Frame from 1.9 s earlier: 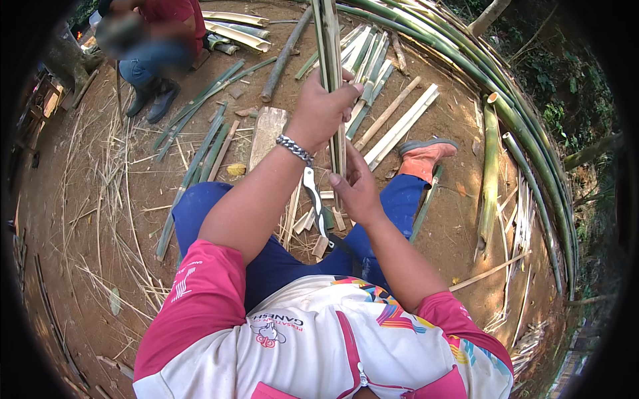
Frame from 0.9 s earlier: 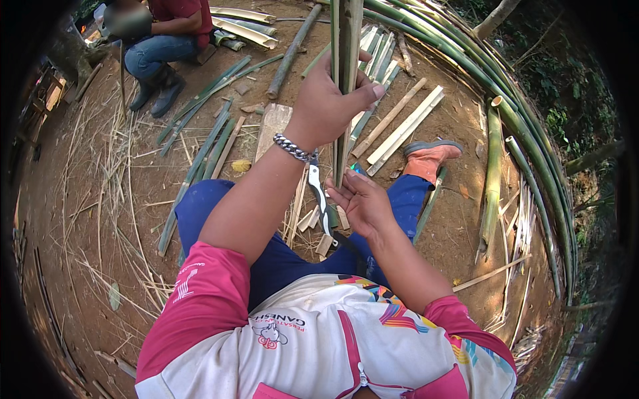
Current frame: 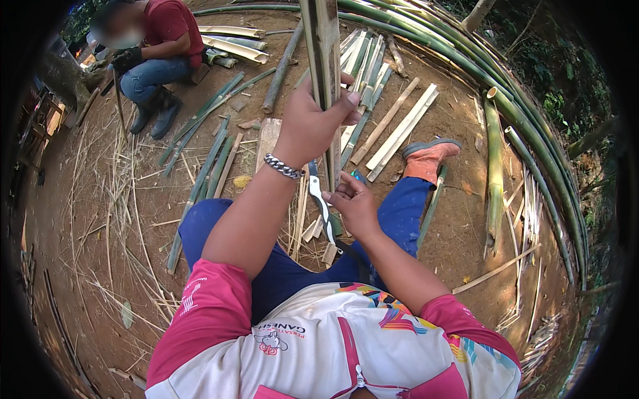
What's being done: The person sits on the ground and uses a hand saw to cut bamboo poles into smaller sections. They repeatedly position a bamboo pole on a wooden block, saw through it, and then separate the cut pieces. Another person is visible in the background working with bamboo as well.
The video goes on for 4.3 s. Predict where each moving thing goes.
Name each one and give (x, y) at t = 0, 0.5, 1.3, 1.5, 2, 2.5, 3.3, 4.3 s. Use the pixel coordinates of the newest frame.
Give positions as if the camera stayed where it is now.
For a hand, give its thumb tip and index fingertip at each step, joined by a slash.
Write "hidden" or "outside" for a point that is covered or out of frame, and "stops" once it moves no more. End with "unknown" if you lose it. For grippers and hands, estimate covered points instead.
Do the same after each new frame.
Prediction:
wide split green bamboo strip: (326, 80) (337, 85) (346, 89) (346, 95) (386, 73) (406, 102) (445, 186) (483, 157)
left hand: (356, 95)/(350, 82) (363, 107)/(357, 102) (369, 122)/(364, 117) (365, 126)/(359, 120) (381, 126)/(375, 116) (381, 152)/(379, 128) (384, 215)/(389, 200) (376, 225)/(376, 207)
right hand: (324, 196)/(337, 175) (324, 203)/(325, 190) (332, 211)/(334, 196) (332, 213)/(334, 200) (341, 211)/(340, 196) (360, 209)/(363, 162) (490, 161)/(482, 154) (456, 164)/(464, 163)

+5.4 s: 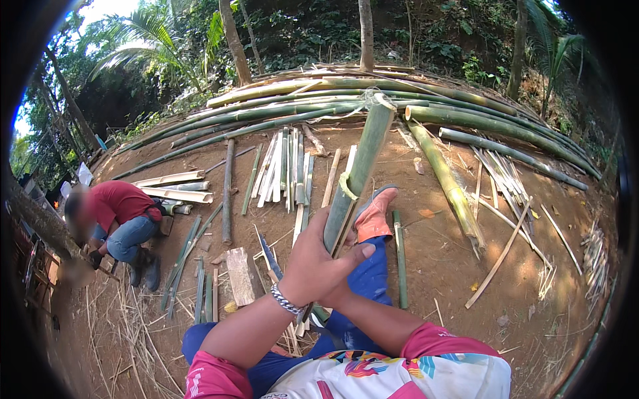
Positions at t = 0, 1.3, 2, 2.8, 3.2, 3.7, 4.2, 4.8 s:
wide split green bamboo strip: (339, 219) (191, 223) (220, 314) (222, 321) stops
hand saw with white and grey handle: (276, 274) (276, 274) (290, 292) (281, 279) (270, 291) (253, 283) (244, 281) (252, 284)
left hand: (368, 251)/(345, 213) (208, 203)/(200, 203) (231, 306)/(225, 301) stops
right hand: (297, 271)/(303, 246) (308, 272)/(318, 256) (311, 317)/(313, 302) (303, 305)/(306, 295) (308, 315)/(302, 305) (274, 295)/(279, 291) (267, 293)/(274, 291) (274, 298)/(283, 294)

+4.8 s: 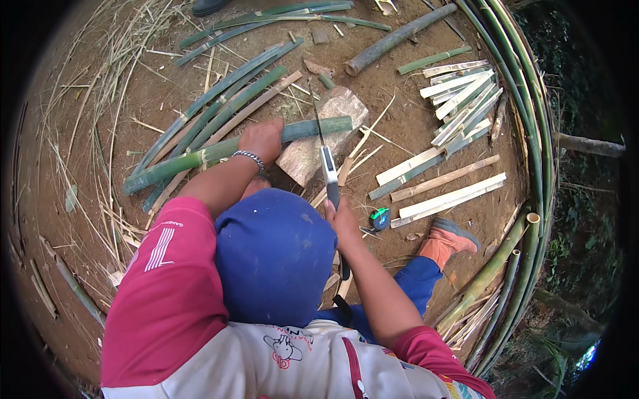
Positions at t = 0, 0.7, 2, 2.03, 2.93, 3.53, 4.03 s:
hand saw with white and grey handle: (326, 161) (332, 187) (336, 224) (335, 214) (333, 220) (323, 146) (323, 157)
right hand: (326, 202)/(336, 204) (328, 225)/(338, 221) (332, 257)/(342, 249) (330, 244)/(340, 238) (328, 249)/(337, 244) (320, 194)/(328, 195) (321, 206)/(332, 207)

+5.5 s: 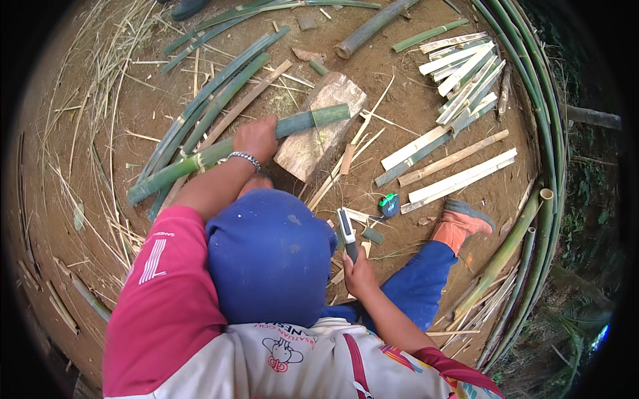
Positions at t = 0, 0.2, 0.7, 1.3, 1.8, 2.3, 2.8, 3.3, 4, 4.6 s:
wide split green bamboo strip: (234, 146) (234, 144) (233, 141) (231, 145) (235, 144) (234, 144) (236, 143) (236, 142) (236, 145) (221, 150)
hand saw with white and grey handle: (344, 221) (319, 136) (317, 143) (334, 209) (342, 235) (337, 218) (326, 180) (316, 144) (339, 224) (360, 220)
right hand: (339, 246)/(349, 240) (325, 189)/(336, 190) (324, 193)/(334, 195) (333, 237)/(343, 233) (336, 254)/(346, 247) (336, 244)/(345, 239) (331, 223)/(340, 219) (323, 195)/(333, 197) (336, 244)/(345, 239) (350, 247)/(358, 240)

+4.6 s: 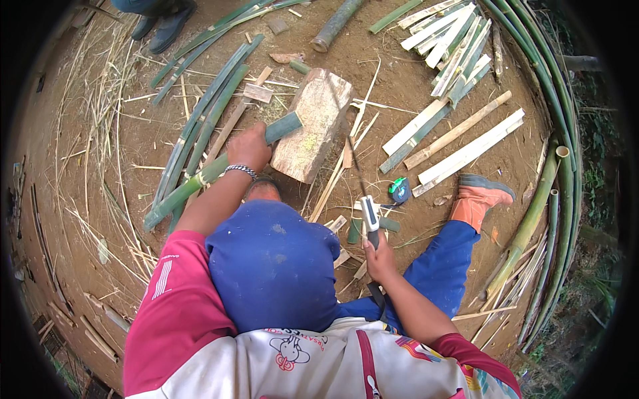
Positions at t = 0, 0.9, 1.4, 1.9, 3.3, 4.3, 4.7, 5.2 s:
wide split green bamboo strip: (220, 167) (199, 130) (197, 133) (155, 112) (109, 127) (539, 159) (531, 142) (501, 119)
narrow green bamboo strip: (432, 123) (432, 123) (432, 123) (432, 123) (465, 126) (571, 158) (549, 147) (525, 125)
hand saw with white and grey handle: (368, 210) (372, 199) (362, 204) (352, 211) stops
left hand: (264, 143)/(260, 136) (214, 132)/(203, 116) (207, 134)/(195, 115) (173, 117)/(167, 92) (148, 142)/(144, 129) (608, 150)/(556, 100) (583, 139)/(537, 122) (592, 112)/(519, 79)
right hand: (364, 239)/(372, 231) (368, 230)/(377, 227) (361, 237)/(375, 228) (359, 232)/(370, 229) (423, 168)/(425, 168) (423, 296)/(437, 275) (399, 305)/(414, 283) (396, 299)/(412, 276)

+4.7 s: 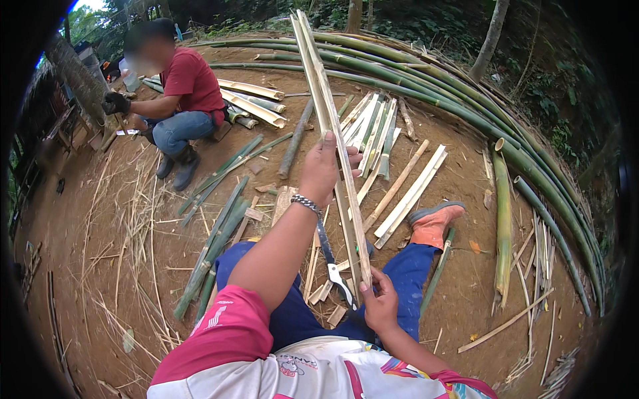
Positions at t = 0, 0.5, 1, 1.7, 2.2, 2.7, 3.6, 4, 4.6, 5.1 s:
wide split green bamboo strip: (329, 150) (320, 152) (311, 179) (313, 196) (323, 196) (320, 193) (322, 198) (327, 200) (323, 192) (336, 128)
narrow green bamboo strip: (339, 145) (326, 147) (321, 179) (321, 192) (329, 191) (327, 187) (327, 195) (331, 197) (329, 190) (346, 114)
left hand: (329, 131)/(343, 142) (315, 126)/(331, 134) (300, 121)/(315, 128) (275, 105)/(291, 111) (286, 109)/(297, 115) (276, 111)/(290, 115) (278, 132)/(287, 144) (282, 142)/(292, 152) (285, 141)/(293, 152) (347, 159)/(339, 154)
right hand: (361, 284)/(367, 268) (354, 278)/(360, 262) (349, 276)/(353, 256) (410, 263)/(377, 248) (418, 256)/(389, 242) (420, 254)/(392, 244) (403, 268)/(395, 252) (407, 268)/(403, 253) (408, 271)/(403, 257) (396, 251)/(408, 229)

